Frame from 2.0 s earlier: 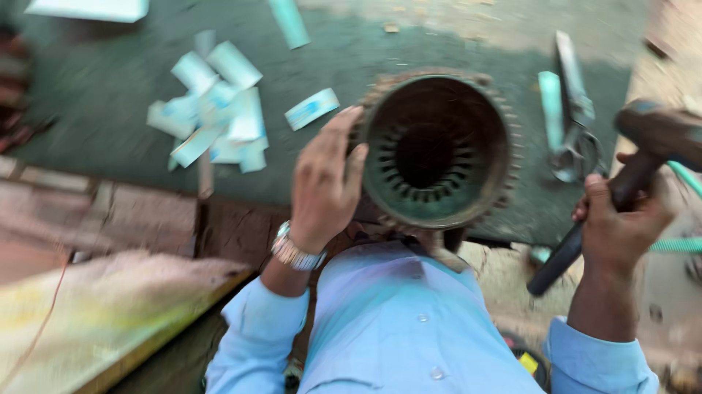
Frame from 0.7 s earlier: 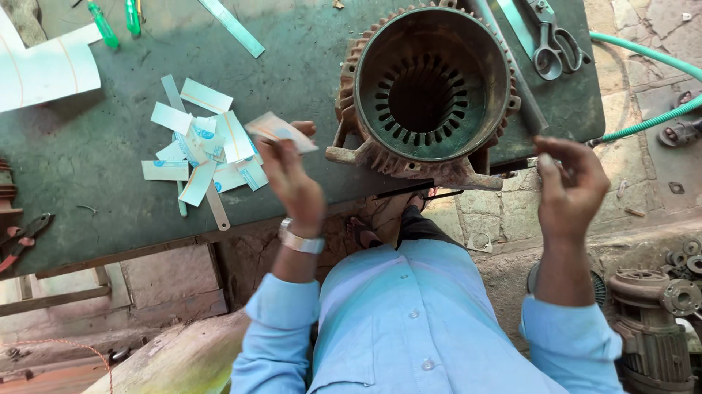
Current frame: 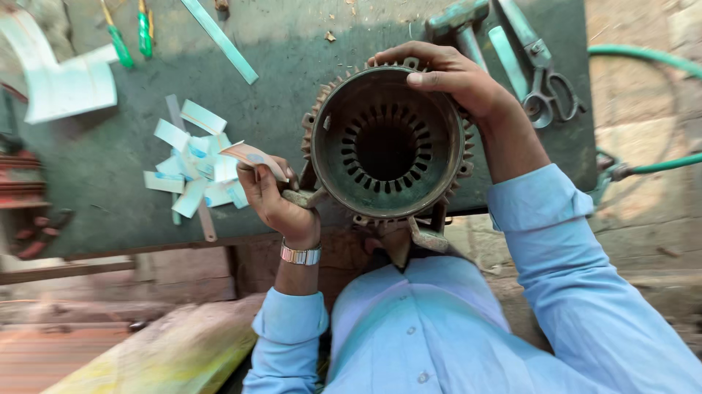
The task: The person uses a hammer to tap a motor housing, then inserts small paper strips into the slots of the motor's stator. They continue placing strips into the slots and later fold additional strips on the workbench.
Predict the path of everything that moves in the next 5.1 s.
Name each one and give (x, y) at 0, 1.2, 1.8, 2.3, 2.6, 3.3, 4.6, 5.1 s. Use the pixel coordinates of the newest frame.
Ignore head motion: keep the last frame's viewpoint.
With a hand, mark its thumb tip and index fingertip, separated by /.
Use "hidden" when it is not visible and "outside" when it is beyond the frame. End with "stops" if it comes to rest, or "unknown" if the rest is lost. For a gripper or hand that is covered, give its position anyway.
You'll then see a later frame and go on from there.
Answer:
finned motor housing with stator: (386, 148) (456, 169) (400, 163) (323, 157) (322, 153) (322, 153) (322, 153) (314, 141)
paper strip with blue logo: (254, 159) (335, 189) (276, 221) (196, 273) (241, 235) (453, 242) (391, 178) (364, 169)
left hand: (261, 169)/(269, 167) (338, 162)/(342, 159) (246, 207)/(250, 205) (163, 272)/(170, 264) (208, 256)/(207, 258) (436, 234)/(435, 225) (366, 151)/(343, 137) (348, 124)/(323, 102)
right hand: (411, 89)/(380, 63) (508, 121)/(491, 78) (341, 125)/(354, 84) (227, 187)/(208, 127) (213, 225)/(207, 185) (459, 241)/(449, 226) (394, 176)/(388, 163) (358, 160)/(361, 155)

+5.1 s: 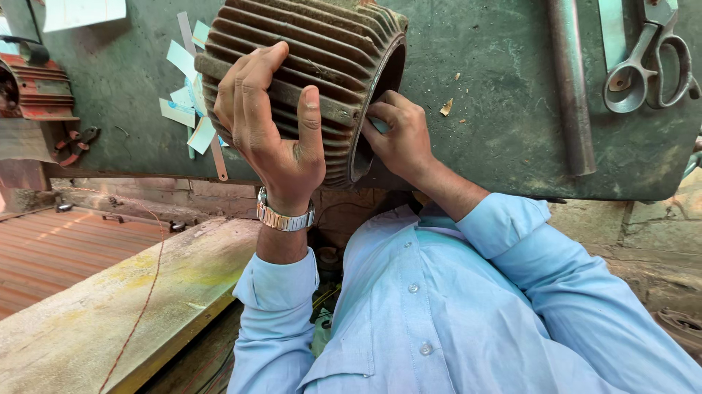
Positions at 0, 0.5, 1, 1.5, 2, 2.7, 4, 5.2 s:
finned motor housing with stator: (302, 88) (306, 88) (306, 89) (307, 92) (309, 90) (318, 105) (333, 89) (445, 129)
left hand: (312, 88)/(280, 49) (314, 86)/(284, 48) (314, 87)/(285, 52) (314, 89)/(284, 55) (315, 90)/(287, 55) (331, 126)/(310, 91) (199, 108)/(212, 101) (340, 128)/(349, 116)
right hand: (360, 119)/(366, 112) (359, 118)/(360, 108) (355, 108)/(359, 95) (367, 124)/(373, 109) (369, 126)/(374, 108) (377, 137)/(381, 127) (393, 137)/(392, 121) (430, 163)/(462, 139)

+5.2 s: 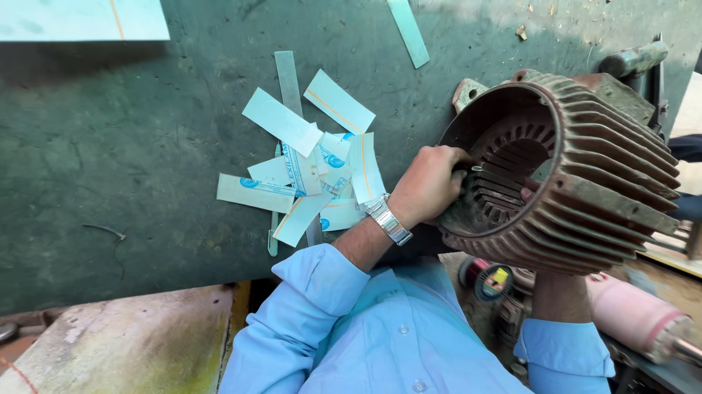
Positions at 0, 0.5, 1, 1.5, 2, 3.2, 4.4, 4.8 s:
finned motor housing with stator: (562, 170) (557, 173) (557, 166) (558, 163) (556, 156) (550, 145) (543, 133) (550, 136)
paper strip with blue logo: (478, 169) (479, 169) (478, 165) (479, 162) (480, 159) (475, 149) hidden (478, 141)
left hand: (463, 175)/(475, 160) (466, 166)/(471, 159) (462, 163)/(474, 152) (454, 174)/(476, 156) (466, 160)/(461, 154) (465, 153)/(455, 147) (481, 146)/(456, 129) (460, 142)/(454, 137)
right hand: (538, 200)/(555, 174) (539, 199)/(557, 170) (569, 190)/(556, 172) (575, 184)/(552, 173) (581, 183)/(549, 171) (591, 176)/(555, 160) (582, 165)/(536, 156) (578, 172)/(538, 154)

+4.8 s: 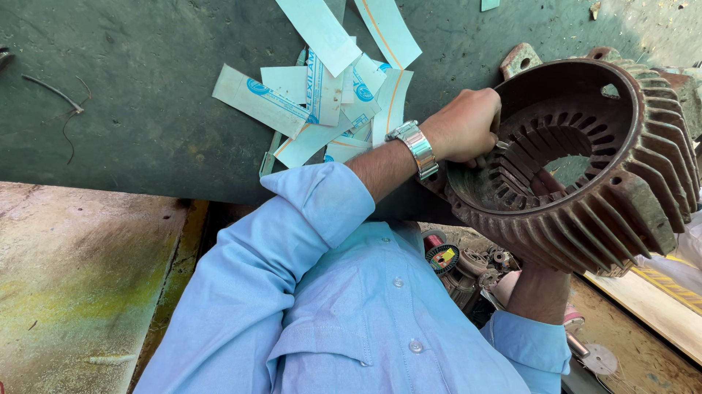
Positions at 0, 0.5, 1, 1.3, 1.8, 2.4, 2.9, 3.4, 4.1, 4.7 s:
left hand: (491, 141)/(485, 133) (477, 148)/(488, 140) (465, 155)/(496, 148) (474, 153)/(486, 151) (490, 132)/(500, 124) (484, 147)/(494, 138) (484, 137)/(507, 129) (486, 143)/(496, 138) (495, 131)/(504, 114) (487, 131)/(504, 126)
right hand: (586, 203)/(547, 175) (593, 203)/(547, 177) (595, 206)/(547, 179) (595, 203)/(547, 175) (594, 200)/(545, 173) (589, 198)/(547, 172) (583, 200)/(547, 173) (581, 199)/(549, 173) (574, 202)/(548, 177) (568, 200)/(545, 176)

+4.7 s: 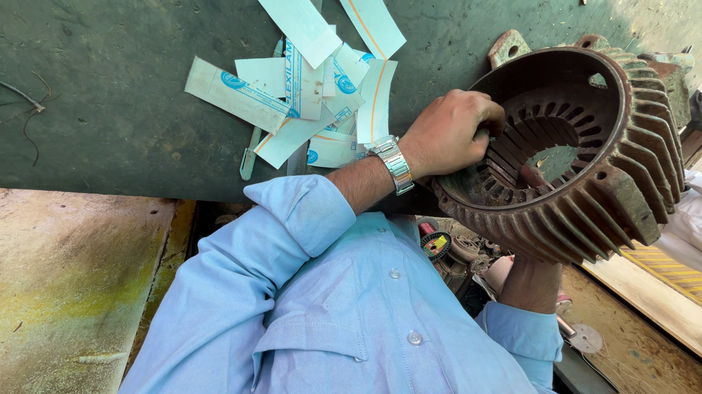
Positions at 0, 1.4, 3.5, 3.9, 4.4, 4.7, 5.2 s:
finned motor housing with stator: (564, 149) (561, 156) (514, 139) (397, 57) (406, 75) (410, 79) (551, 158)
paper strip with blue logo: hidden hidden hidden (431, 113) (448, 124) hidden hidden
left hand: (479, 132)/(497, 126) (488, 113)/(502, 109) (382, 115)/(386, 88) (343, 85)/(325, 62) (377, 62)/(365, 47) (380, 43)/(377, 37) (428, 184)/(432, 165)
right hand: (559, 200)/(537, 175) (545, 200)/(532, 177) (511, 193)/(513, 174) (560, 209)/(571, 192) (548, 196)/(551, 184) (544, 189)/(546, 176) (552, 160)/(539, 136)

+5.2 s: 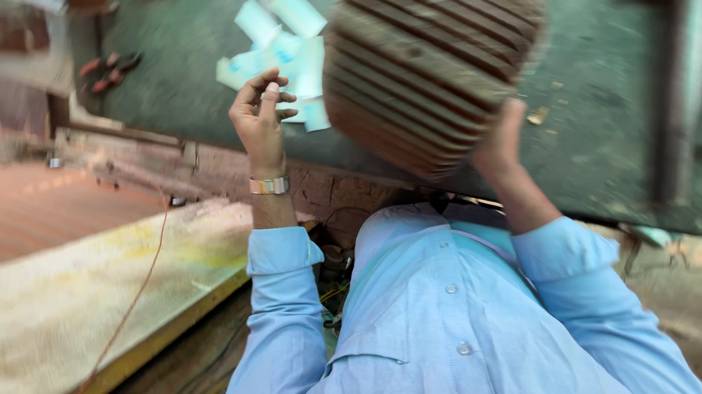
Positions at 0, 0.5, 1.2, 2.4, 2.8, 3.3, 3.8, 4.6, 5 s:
finned motor housing with stator: (430, 77) (423, 72) (406, 85) (388, 82) (402, 82) (410, 73) stops
paper strip with blue logo and lettering: (234, 74) (234, 74) (234, 74) (249, 90) (247, 76) (241, 96) (246, 119) (256, 136) (248, 142)
paper strip with orange line: (310, 68) (310, 68) (310, 68) (310, 68) (310, 68) (310, 68) (320, 73) (323, 77) (301, 91)
left hand: (274, 87)/(277, 76) (221, 117)/(226, 127) (180, 67)/(160, 44) (224, 90)/(215, 58) (221, 87)/(216, 65) (220, 111)/(210, 97) (234, 146)/(224, 124) (238, 141)/(230, 125) (231, 146)/(209, 110)
right hand: (507, 103)/(485, 84) (482, 107)/(487, 87) (470, 150)/(484, 137) (445, 148)/(458, 143) (462, 144)/(473, 140) (420, 138)/(437, 136) (290, 104)/(302, 94) (317, 100)/(322, 81) (293, 124)/(289, 116)

